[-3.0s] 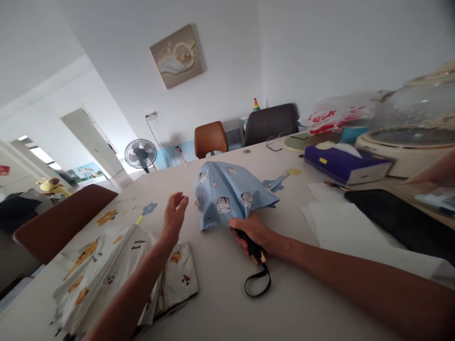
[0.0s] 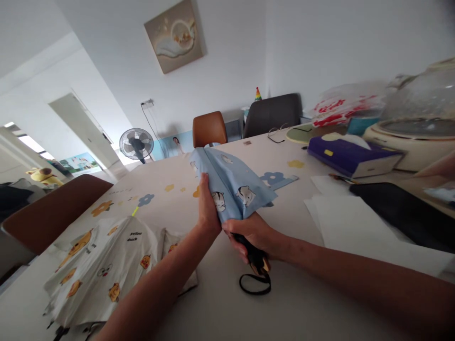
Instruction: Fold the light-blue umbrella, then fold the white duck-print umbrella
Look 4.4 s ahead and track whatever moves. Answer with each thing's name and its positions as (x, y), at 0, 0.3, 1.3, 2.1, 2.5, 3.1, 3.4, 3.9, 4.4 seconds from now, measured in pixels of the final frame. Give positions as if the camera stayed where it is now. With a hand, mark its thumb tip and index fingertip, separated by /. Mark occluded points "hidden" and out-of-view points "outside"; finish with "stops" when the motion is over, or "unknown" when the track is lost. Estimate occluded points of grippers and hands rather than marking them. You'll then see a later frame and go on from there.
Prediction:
light-blue folding umbrella: (231, 196) (234, 191) (226, 190) (222, 206) (224, 210) (217, 215) (212, 213) (213, 214) (224, 199)
left hand: (205, 176)/(221, 173) (211, 179)/(218, 182) (224, 181)/(224, 179) (201, 175)/(201, 176) (197, 181)/(190, 176) (207, 183)/(205, 181) (197, 175)/(196, 175) (177, 175)/(176, 172) (183, 167)/(186, 167)
right hand: (225, 226)/(234, 238) (230, 207)/(237, 219) (220, 222)/(221, 227) (221, 237)/(230, 243) (219, 240)/(226, 247) (218, 255)/(229, 259) (219, 259)/(229, 261) (217, 251)/(229, 252) (224, 229)/(235, 235)

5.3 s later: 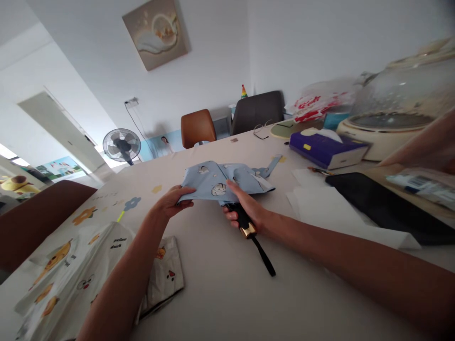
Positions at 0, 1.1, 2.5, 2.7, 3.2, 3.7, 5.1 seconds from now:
light-blue folding umbrella: (224, 187) (212, 196) (213, 191) (206, 194) (203, 195) (201, 198) (210, 188)
right hand: (227, 182)/(226, 204) (213, 215)/(222, 225) (212, 227)/(222, 235) (210, 231)/(222, 239) (208, 229)/(217, 241) (208, 232)/(212, 235) (213, 216)/(222, 223)

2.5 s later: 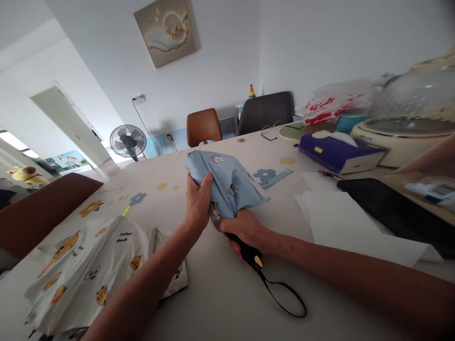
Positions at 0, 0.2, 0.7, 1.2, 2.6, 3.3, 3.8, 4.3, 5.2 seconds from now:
light-blue folding umbrella: (221, 190) (214, 193) (211, 194) (209, 197) (218, 187) (213, 196) (217, 190) (217, 190) (216, 197)
right hand: (219, 227)/(229, 236) (218, 231)/(230, 239) (216, 228)/(225, 241) (215, 232)/(220, 235) (221, 216)/(230, 223) (218, 224)/(228, 232) (220, 217)/(228, 223) (221, 217)/(228, 224) (218, 229)/(226, 236)

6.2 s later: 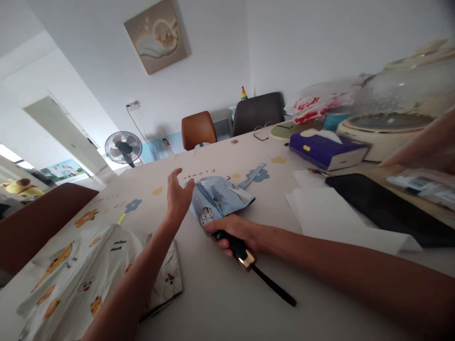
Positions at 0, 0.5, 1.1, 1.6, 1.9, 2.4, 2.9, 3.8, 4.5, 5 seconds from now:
light-blue folding umbrella: (213, 205) (214, 207) (214, 204) (213, 204) (211, 203) (210, 204) (208, 203) (205, 207) stops
left hand: (193, 180)/(183, 170) (233, 192)/(242, 192) (193, 185)/(200, 180) (194, 201)/(201, 198) (188, 217)/(197, 214) (186, 226)/(193, 229) (188, 228)/(194, 232) (173, 189)/(172, 193) (181, 203)/(186, 198) (176, 194)/(177, 192)
right hand: (205, 229)/(212, 233) (207, 227)/(214, 230) (207, 225)/(213, 229) (204, 228)/(213, 230) (205, 227)/(212, 228) (210, 204)/(214, 225) (208, 216)/(215, 226) (206, 226)/(217, 230) stops

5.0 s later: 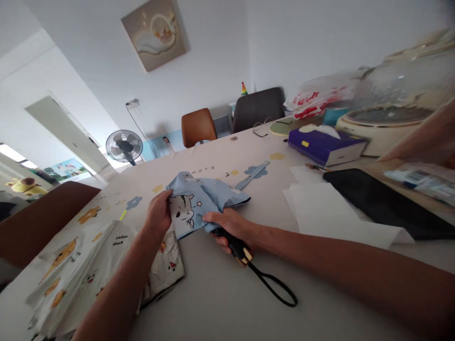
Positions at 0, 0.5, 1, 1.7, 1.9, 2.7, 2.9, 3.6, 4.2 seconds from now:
light-blue folding umbrella: (203, 203) (202, 202) (199, 203) (203, 200) (206, 198) (213, 193) (211, 192) (209, 191) (204, 195)
left hand: (175, 191)/(175, 189) (169, 183)/(172, 186) (168, 182)/(169, 189) (173, 188)/(174, 191) (178, 189)/(183, 193) (192, 194)/(193, 205) (199, 198)/(199, 205) (193, 194)/(190, 195) (203, 193)/(206, 198)
right hand: (203, 217)/(215, 225) (203, 217)/(214, 225) (202, 218)/(215, 224) (204, 216)/(214, 227) (205, 215)/(214, 226) (209, 207)/(216, 222) (204, 209)/(213, 224) (207, 215)/(213, 225) (206, 229)/(208, 229)

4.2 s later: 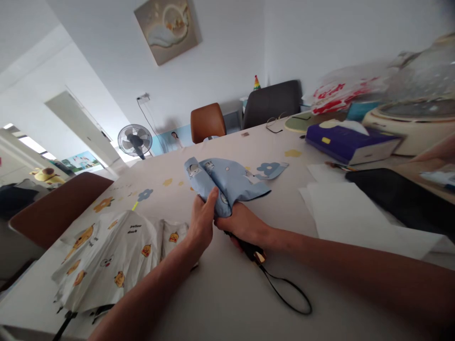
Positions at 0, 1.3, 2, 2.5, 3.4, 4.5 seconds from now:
light-blue folding umbrella: (218, 189) (214, 201) (223, 197) (216, 201) (226, 203) (222, 199)
left hand: (218, 188)/(219, 193) (201, 185)/(208, 185) (210, 184)/(212, 190) (210, 190)/(211, 186) (197, 178)/(190, 172) (181, 191)/(189, 189)
right hand: (219, 224)/(221, 224) (210, 234)/(215, 231) (218, 225)/(224, 230) (210, 228)/(211, 225) (217, 224)/(223, 225) (214, 223)/(221, 224)

